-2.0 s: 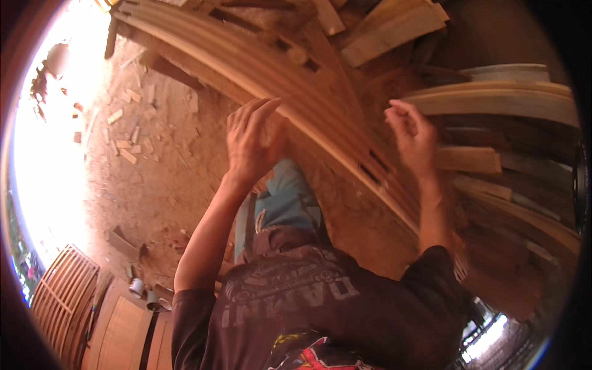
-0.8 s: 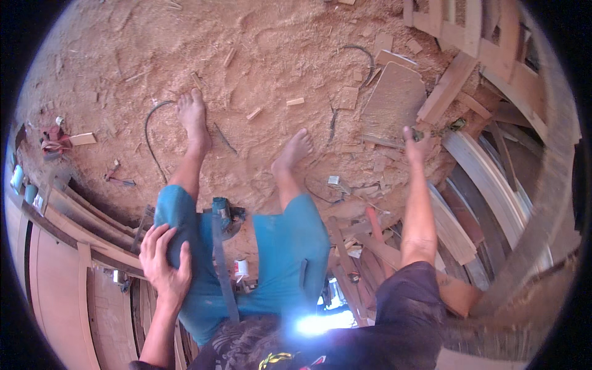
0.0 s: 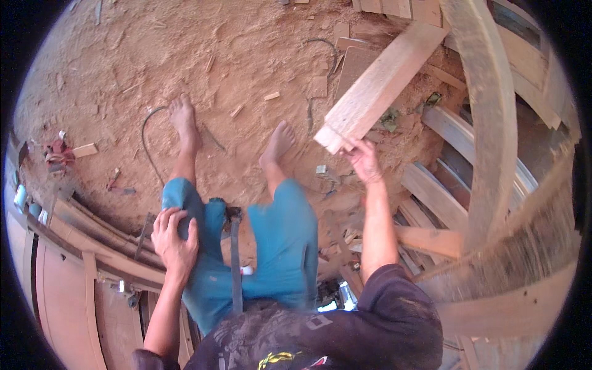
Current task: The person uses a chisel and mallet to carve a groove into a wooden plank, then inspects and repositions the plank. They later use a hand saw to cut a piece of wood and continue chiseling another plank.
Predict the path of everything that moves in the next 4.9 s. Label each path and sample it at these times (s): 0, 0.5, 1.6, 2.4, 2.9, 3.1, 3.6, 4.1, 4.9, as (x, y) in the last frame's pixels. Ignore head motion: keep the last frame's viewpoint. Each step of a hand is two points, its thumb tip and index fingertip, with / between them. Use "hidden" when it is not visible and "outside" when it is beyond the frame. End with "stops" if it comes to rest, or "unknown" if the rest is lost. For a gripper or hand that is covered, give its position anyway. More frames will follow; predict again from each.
wide wooden plank with tenon ends: (381, 85) (378, 145) hidden hidden hidden hidden hidden hidden hidden
left hand: (191, 222)/(183, 214) (184, 211)/(178, 206) (110, 365)/(97, 298) unknown
right hand: (355, 136)/(347, 131) (339, 151)/(328, 143) unknown

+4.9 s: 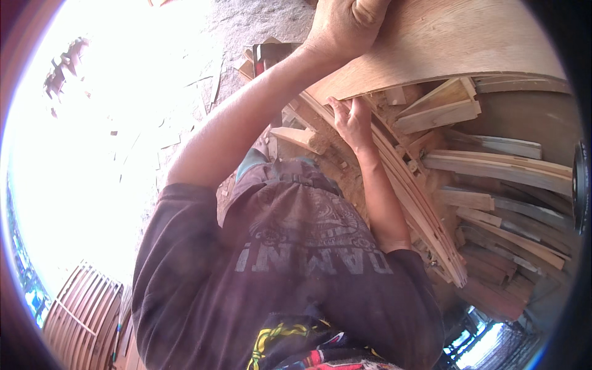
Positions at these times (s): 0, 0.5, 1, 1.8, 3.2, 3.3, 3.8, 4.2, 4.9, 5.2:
wide wooden plank with tenon ends: (439, 44) (363, 48) (309, 46) (373, 32) (382, 65) (385, 66) (398, 66) (361, 53) (422, 52) (422, 52)
left hand: outside/(393, 4) outside outside outside (296, 88)/(308, 67) (295, 87)/(306, 67) (298, 88)/(304, 68) (297, 76)/(296, 53) (280, 110)/(276, 109) (254, 107)/(254, 110)
right hand: (330, 99)/(336, 89) (420, 104)/(404, 95) (337, 75)/(331, 74) unknown

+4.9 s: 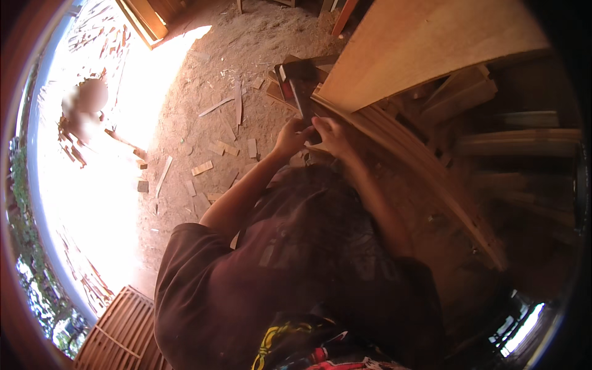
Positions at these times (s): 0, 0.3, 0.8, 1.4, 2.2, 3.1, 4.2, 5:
wide wooden plank with tenon ends: (435, 46) (435, 46) (435, 46) (402, 64) (386, 59) (273, 36) (476, 103) (513, 202)
dark block-headed mallet: (298, 88) (297, 89) (468, 24) hidden hidden (408, 155) (425, 164) (425, 164)
left hand: (312, 126)/(307, 125) (286, 127)/(286, 130) (329, 1)/outside (463, 11)/(435, 0) (346, 96)/(343, 73) (312, 106)/(312, 86) (325, 124)/(312, 104) (304, 169)/(304, 164)
right hand: (312, 121)/(316, 120) (293, 117)/(313, 100) (413, 99)/(461, 66) (539, 177)/(544, 187) unknown

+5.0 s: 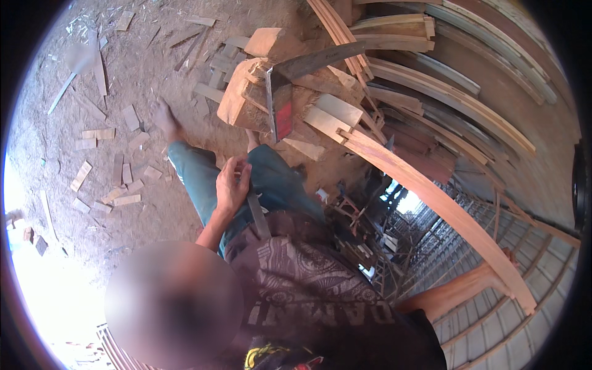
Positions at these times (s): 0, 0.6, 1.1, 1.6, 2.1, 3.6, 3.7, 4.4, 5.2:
wide wooden plank with tenon ends: (439, 203) (447, 199) (461, 183) (406, 321) (373, 308) (451, 199) (452, 202) (488, 223) (143, 314)
left hand: (248, 167)/(245, 158) (239, 164)/(235, 154) (332, 189)/(319, 167) (442, 258)/(456, 275) (400, 326)/(401, 337) (512, 266)/(516, 196) (512, 263)/(513, 194) (508, 262)/(511, 201) unknown
right hand: (511, 298)/(518, 270) (509, 296)/(521, 266) (499, 260)/(518, 227) (375, 142)/(379, 130) (369, 150)/(369, 140) (350, 146)/(366, 133) (339, 142)/(356, 130) (323, 120)/(358, 98) (328, 143)/(369, 106)

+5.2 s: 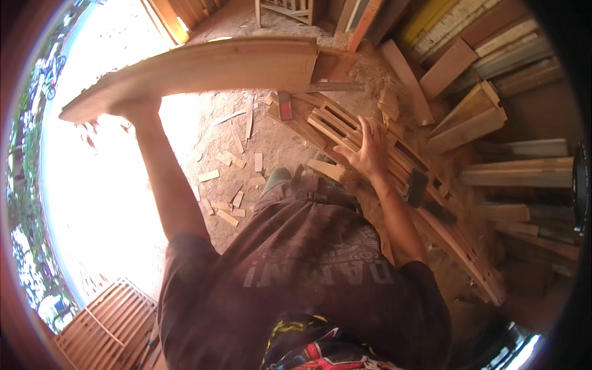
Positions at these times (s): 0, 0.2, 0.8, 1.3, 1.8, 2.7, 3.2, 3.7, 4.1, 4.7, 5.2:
wide wooden plank with tenon ends: (208, 72) (248, 117) (277, 121) (269, 103) (251, 108) (238, 102) (215, 135) (211, 147) (216, 141) (241, 107) (263, 99)
left hand: (124, 72)/(119, 65) (171, 142)/(188, 121) (263, 144)/(274, 158) (256, 108)/(283, 107) (249, 112)/(267, 108) (258, 149)/(247, 110) (227, 132)/(208, 130) (218, 143)/(211, 142) (231, 145)/(222, 136) (260, 133)/(248, 107) (242, 94)/(256, 105)
right hand: (335, 145)/(361, 114) (284, 164)/(292, 122) (274, 138)/(283, 117) (238, 116)/(252, 102) (224, 115)/(238, 101) (233, 68)/(217, 80) (258, 131)/(262, 131) (288, 146)/(290, 148) (233, 123)/(233, 117) (219, 77)/(228, 65) (257, 81)/(279, 58)

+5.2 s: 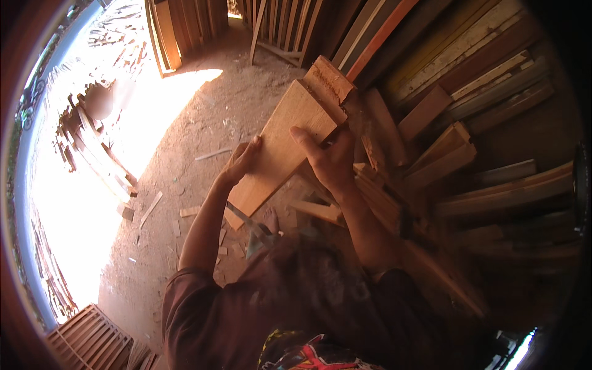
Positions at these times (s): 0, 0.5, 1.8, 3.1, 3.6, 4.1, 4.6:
wide wooden plank with tenon ends: (282, 143) (259, 212) (268, 223) (235, 237) (287, 244) (294, 243) (297, 242)
wide steel chisel: hidden hidden hidden (380, 205) (423, 215) (435, 209) (395, 227)
left hand: (256, 135)/(263, 147) (254, 180)/(275, 199) (252, 211)/(244, 223) (232, 255)/(213, 248) (275, 233)/(275, 249) (287, 231)/(289, 245) (290, 231)/(294, 244)
right hand: (295, 129)/(311, 109) (264, 185)/(292, 155) (306, 205)/(316, 181) (395, 215)/(399, 213) (434, 212)/(428, 217) (446, 237)/(429, 220) (406, 250)/(399, 232)

